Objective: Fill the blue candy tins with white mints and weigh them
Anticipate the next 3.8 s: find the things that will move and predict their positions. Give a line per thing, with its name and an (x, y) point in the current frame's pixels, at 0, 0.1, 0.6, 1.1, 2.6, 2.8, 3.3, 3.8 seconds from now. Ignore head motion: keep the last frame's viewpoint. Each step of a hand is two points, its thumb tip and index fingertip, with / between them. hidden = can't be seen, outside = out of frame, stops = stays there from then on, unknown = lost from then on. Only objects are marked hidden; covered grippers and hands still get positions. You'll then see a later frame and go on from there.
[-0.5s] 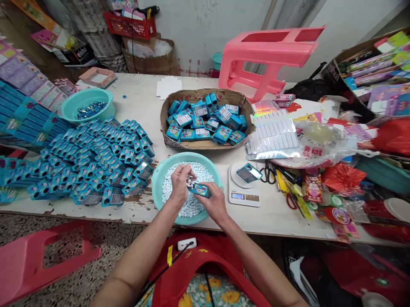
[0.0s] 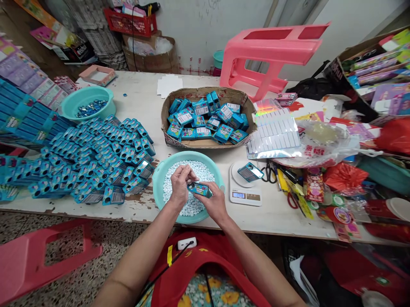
blue candy tin: (201, 189) (201, 189) (195, 189) (239, 203) (236, 207) stops
blue candy tin: (250, 172) (250, 172) (250, 172) (250, 172) (250, 172) (251, 170) (212, 178) (209, 185)
left hand: (189, 166)/(191, 173) (190, 167)/(192, 173) (185, 167)/(186, 171) (199, 182)/(197, 185) (200, 178)/(198, 182) (199, 179)/(197, 183) (191, 161)/(200, 165) unknown
right hand: (195, 193)/(198, 184) (196, 193)/(198, 184) (195, 194)/(200, 185) (237, 207)/(243, 197) (251, 187)/(268, 181) (251, 172)/(256, 169) (211, 185)/(213, 174) (209, 189)/(212, 180)

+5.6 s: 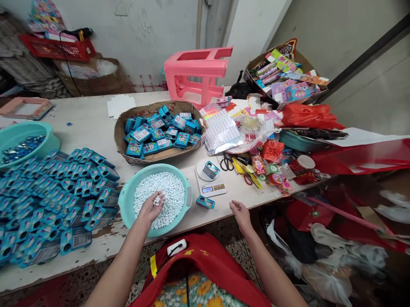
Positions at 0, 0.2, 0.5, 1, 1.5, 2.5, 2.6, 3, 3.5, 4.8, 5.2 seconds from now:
blue candy tin: (211, 170) (211, 170) (211, 170) (211, 170) (211, 170) (211, 170) (211, 170) (212, 171) (187, 183) (197, 173) (212, 166)
left hand: (161, 194)/(160, 193) (162, 197)/(161, 196) (169, 199)/(166, 196) (164, 200)/(163, 197) (174, 194)/(171, 190) (214, 159)/(212, 158) (207, 162)/(205, 159) unknown
right hand: (231, 204)/(232, 202) (231, 199)/(231, 198) (241, 193)/(241, 192) (241, 189)/(240, 188) (237, 191)/(236, 190) (248, 205)/(247, 205) (247, 202)/(246, 201) (216, 178)/(222, 170) (194, 187)/(189, 176) (200, 176)/(200, 169) (215, 168)/(217, 163)

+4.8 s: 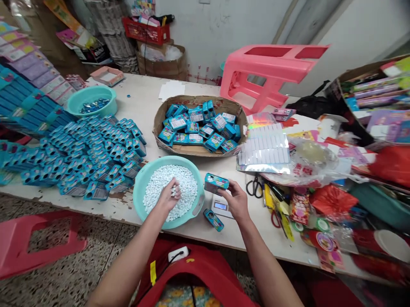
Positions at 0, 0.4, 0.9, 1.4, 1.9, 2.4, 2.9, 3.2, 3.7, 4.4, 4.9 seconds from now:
blue candy tin: (213, 220) (213, 220) (213, 220) (213, 220) (213, 220) (213, 220) (213, 220) (214, 219) (222, 205) (190, 199) (193, 194)
blue candy tin: (217, 183) (237, 182) (236, 182) (236, 182) (235, 178) (207, 179) (134, 189) (116, 194) (121, 194) stops
left hand: (176, 179)/(177, 184) (177, 184)/(177, 182) (177, 182)/(179, 187) (182, 182)/(183, 186) (194, 179)/(192, 180) (191, 174)/(192, 174) (139, 196)/(131, 184) (121, 197)/(109, 195) (179, 199)/(175, 195) (172, 169)/(174, 182) (171, 164)/(173, 177)
right hand: (219, 189)/(223, 181) (239, 186)/(245, 181) (256, 207)/(257, 204) (245, 218)/(245, 214) (237, 183)/(241, 177) (209, 185)/(211, 176) (207, 197)/(214, 181) (212, 225)/(216, 213) (220, 207)/(223, 197) (185, 202)/(187, 191) (192, 197)/(195, 187)

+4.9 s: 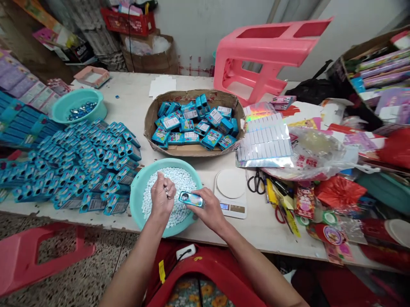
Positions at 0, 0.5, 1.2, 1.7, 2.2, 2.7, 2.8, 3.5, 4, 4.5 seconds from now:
blue candy tin: (191, 200) (234, 181) stops
pair of blue candy tins: hidden hidden (212, 139) (235, 220) (241, 229) (246, 230) (250, 232) (263, 240) (256, 234) (256, 238)
left hand: (163, 172)/(167, 186) (198, 152)/(196, 145) (214, 146)/(206, 134) (202, 197)/(202, 191) (179, 186)/(181, 188) (188, 185)/(188, 185) (196, 184)/(196, 182) (237, 179)/(235, 173) (239, 176)/(238, 176) (215, 170)/(212, 172)
right hand: (189, 205)/(191, 193) (233, 182)/(239, 175) (268, 217)/(272, 211) (234, 217)/(237, 199) (240, 223)/(245, 207) (247, 225)/(251, 210) (250, 226)/(254, 211) (265, 234)/(269, 220) (258, 227)/(261, 214) (259, 231)/(262, 219)

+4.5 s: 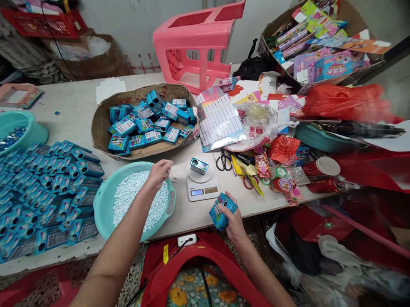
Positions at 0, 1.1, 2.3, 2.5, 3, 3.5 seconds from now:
pair of blue candy tins: (222, 211) (230, 215) (229, 214) (230, 217) (219, 212) (219, 212)
left hand: (173, 163)/(172, 165) (194, 163)/(199, 162) (192, 167)/(192, 161) (192, 165)/(193, 161) (156, 197)/(154, 197) (164, 180)/(162, 183)
right hand: (221, 204)/(227, 193) (229, 207)/(234, 197) (227, 207)/(232, 196) (228, 209)/(233, 198) (217, 205)/(223, 194) (217, 204)/(223, 193)

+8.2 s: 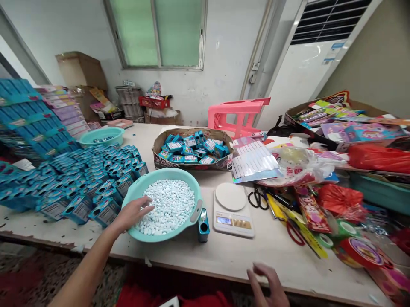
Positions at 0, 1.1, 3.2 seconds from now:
left hand: (153, 204)/(152, 201) (183, 155)/(180, 149) (133, 263)/(132, 263)

